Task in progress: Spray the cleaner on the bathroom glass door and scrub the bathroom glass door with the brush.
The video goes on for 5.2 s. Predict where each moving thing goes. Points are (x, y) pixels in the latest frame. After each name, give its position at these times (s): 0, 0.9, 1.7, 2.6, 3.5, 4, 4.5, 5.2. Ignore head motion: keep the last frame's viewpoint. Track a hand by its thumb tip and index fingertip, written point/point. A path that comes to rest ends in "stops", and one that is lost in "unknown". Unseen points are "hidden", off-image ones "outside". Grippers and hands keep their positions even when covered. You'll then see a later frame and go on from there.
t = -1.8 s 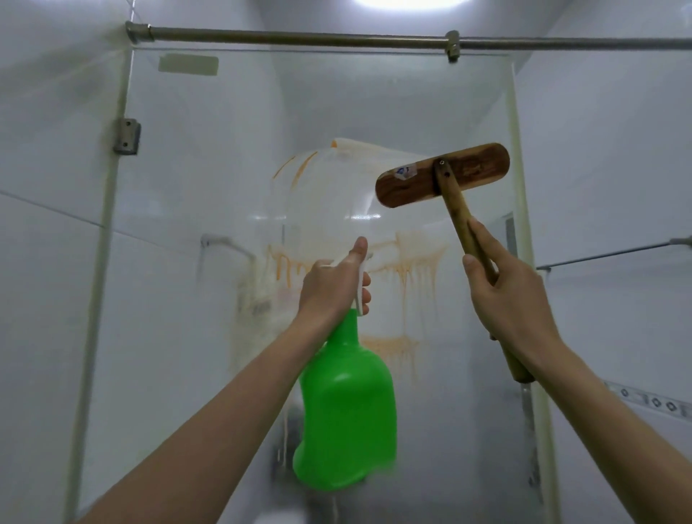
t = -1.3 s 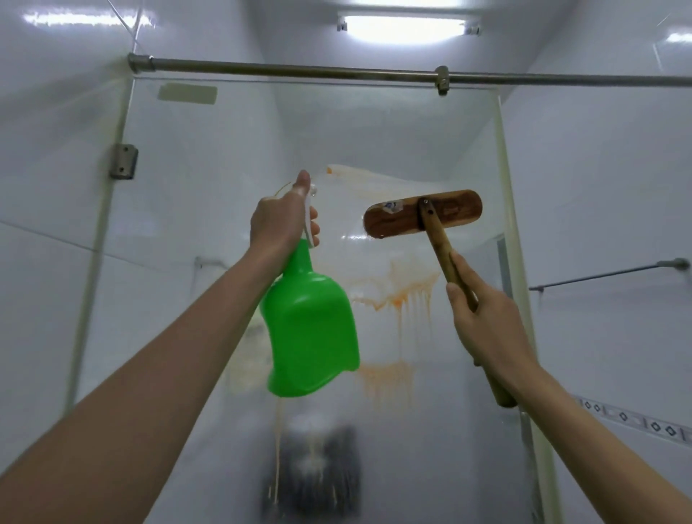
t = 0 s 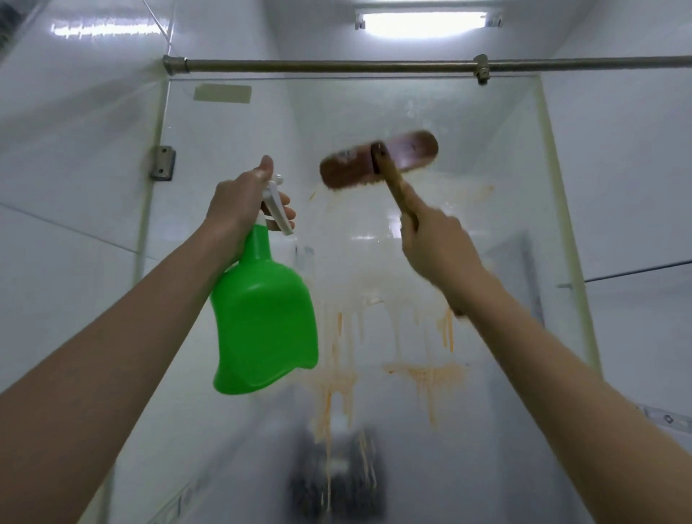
green spray bottle: (263, 308) (209, 376) (303, 423) outside outside outside outside outside
wooden scrub brush: (389, 173) (358, 156) (475, 192) (503, 302) (414, 341) (344, 385) (298, 405) (234, 231)
left hand: (272, 154)/(283, 184) (218, 178)/(246, 217) (321, 228)/(344, 264) (327, 323)/(351, 360) (270, 378)/(300, 411) (161, 406)/(208, 418) (89, 407)/(151, 420) (65, 398)/(129, 420)
right hand: (404, 210)/(398, 169) (374, 189)/(366, 156) (491, 229)/(488, 191) (508, 365)/(518, 316) (419, 427)/(432, 368) (357, 482)/(364, 415) (312, 509)/(319, 436) (253, 287)/(252, 242)

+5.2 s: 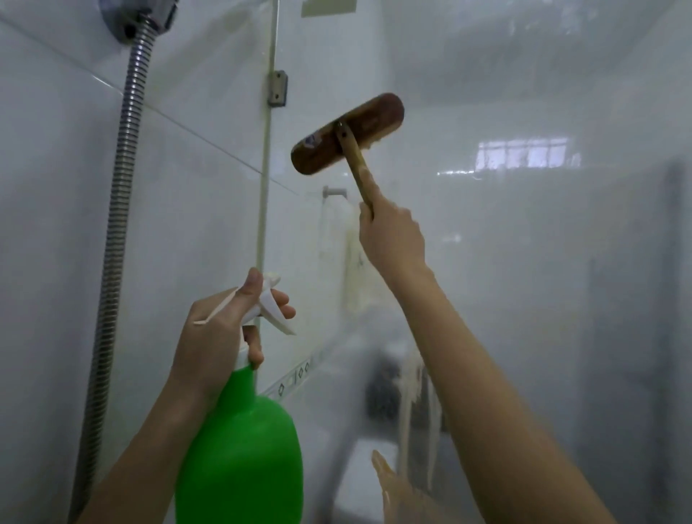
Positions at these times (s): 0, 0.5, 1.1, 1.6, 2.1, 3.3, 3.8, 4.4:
green spray bottle: (240, 438) (248, 506) outside outside outside outside outside outside
wooden scrub brush: (350, 148) (390, 258) (437, 309) (490, 367) (594, 415) (498, 414) (448, 448) (413, 434)
left hand: (252, 265)/(286, 291) (265, 318)/(293, 329) (320, 362)/(346, 387) (364, 377)/(383, 399) (408, 379)/(429, 396) (379, 483)/outside (320, 467)/(336, 506) (298, 489)/(320, 495)
right hand: (365, 201)/(365, 159) (392, 330)/(404, 286) (436, 396)/(450, 351) (491, 463)/(508, 413) (586, 512)/(612, 460) outside/(521, 476) outside/(477, 509) outside/(429, 484)

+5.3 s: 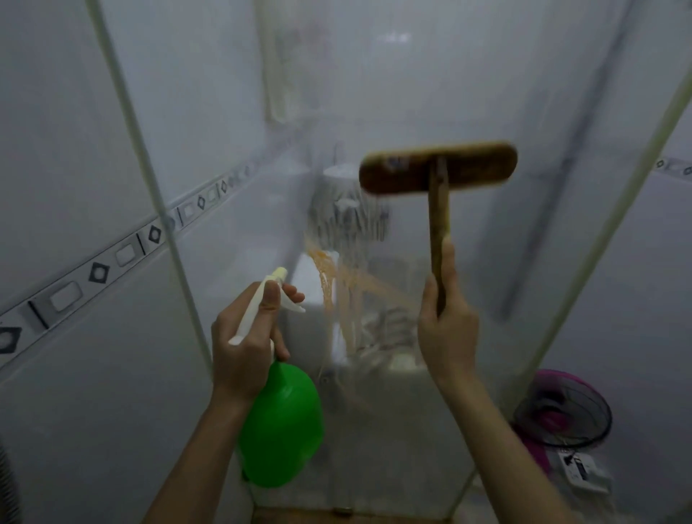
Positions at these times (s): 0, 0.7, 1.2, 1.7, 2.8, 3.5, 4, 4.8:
green spray bottle: (280, 402) (289, 426) (243, 447) (207, 463) (282, 454) (319, 451) (352, 441) (356, 425)
wooden scrub brush: (439, 188) (401, 286) (367, 306) (329, 307) (392, 259) (455, 358) (492, 314) (524, 308)
left hand: (267, 279)/(298, 284) (283, 311)/(303, 340) (213, 328)/(246, 332) (169, 338)/(206, 339) (263, 337)/(289, 341) (305, 328)/(330, 336) (333, 316)/(365, 319) (331, 304)/(361, 312)
right hand: (427, 281)/(450, 242) (407, 366)/(420, 326) (387, 385)/(392, 344) (358, 380)/(354, 341) (402, 341)/(416, 307) (446, 430)/(461, 396) (473, 384)/(493, 352) (502, 381)/(525, 351)

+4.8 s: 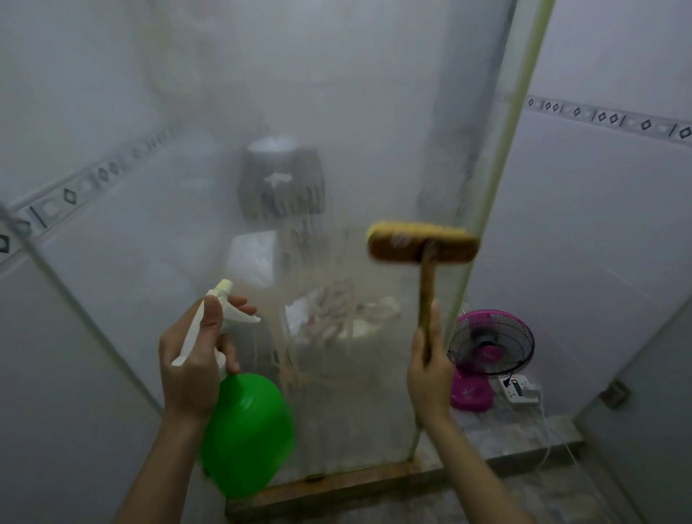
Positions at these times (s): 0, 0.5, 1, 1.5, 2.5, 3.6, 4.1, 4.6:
green spray bottle: (248, 411) (177, 444) (131, 506) outside (149, 520) (295, 476) (289, 470) (272, 463)
wooden scrub brush: (428, 260) (334, 287) (306, 316) (261, 327) (317, 327) (336, 284) (336, 351) (330, 363)
left hand: (205, 291)/(243, 294) (113, 319)/(163, 317) (73, 383)/(124, 377) (43, 432)/(100, 425) (116, 409)/(159, 412) (255, 396)/(283, 397) (260, 413)/(279, 420) (232, 418)/(256, 412)
right hand: (417, 332)/(433, 301) (351, 359)/(357, 322) (346, 382)/(336, 340) (314, 389)/(294, 346) (350, 390)/(347, 354) (356, 347)/(362, 316) (349, 371)/(355, 352) (340, 385)/(346, 370)

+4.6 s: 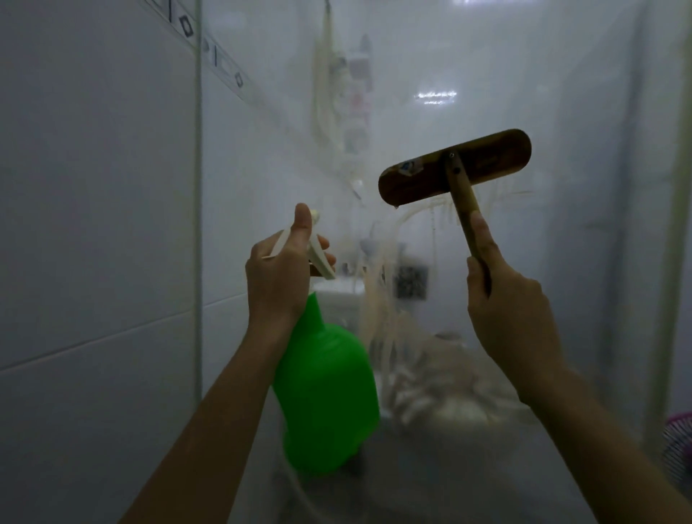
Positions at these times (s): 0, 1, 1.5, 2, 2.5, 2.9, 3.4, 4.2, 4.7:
green spray bottle: (323, 373) (370, 411) (325, 431) (222, 438) (109, 435) (98, 428) (109, 434) (196, 499) outside
wooden scrub brush: (460, 186) (492, 178) (469, 218) (371, 202) (309, 203) (246, 149) (294, 211) (419, 309) (487, 301)
left hand: (299, 204)/(328, 248) (377, 237)/(402, 283) (333, 246)/(364, 274) (240, 232)/(280, 260) (106, 210)/(176, 250) (92, 201)/(156, 242) (124, 221)/(171, 267) (223, 298)/(259, 329) (261, 328)/(298, 352)
right hand: (468, 263)/(484, 211) (495, 245)/(510, 196) (470, 288)/(486, 237) (389, 267)/(394, 221) (335, 268)/(336, 217) (273, 205)/(268, 159) (317, 277)/(322, 233) (418, 391)/(431, 340) (490, 387)/(507, 336)

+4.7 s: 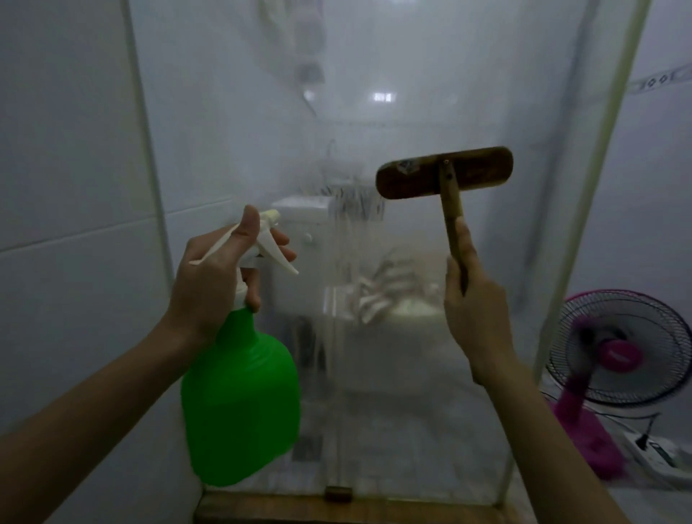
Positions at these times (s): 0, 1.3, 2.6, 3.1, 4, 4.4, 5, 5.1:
green spray bottle: (240, 378) (367, 363) (281, 472) (280, 512) (172, 510) (139, 518) outside outside
wooden scrub brush: (449, 189) (573, 154) (402, 280) (367, 274) (262, 276) (274, 324) (216, 355) (230, 368)
left hand: (249, 206)/(284, 233) (362, 204)/(391, 239) (255, 327)/(280, 341) (263, 359)/(286, 393) (103, 361)/(142, 358) (56, 376)/(110, 362) (110, 390)/(150, 397) (106, 388)/(147, 397)
right hand: (446, 263)/(464, 218) (562, 218)/(587, 176) (401, 339)/(416, 303) (381, 330)/(384, 292) (294, 328)/(283, 289) (312, 375)/(297, 342) (264, 414)/(240, 379) (280, 436)/(258, 394)

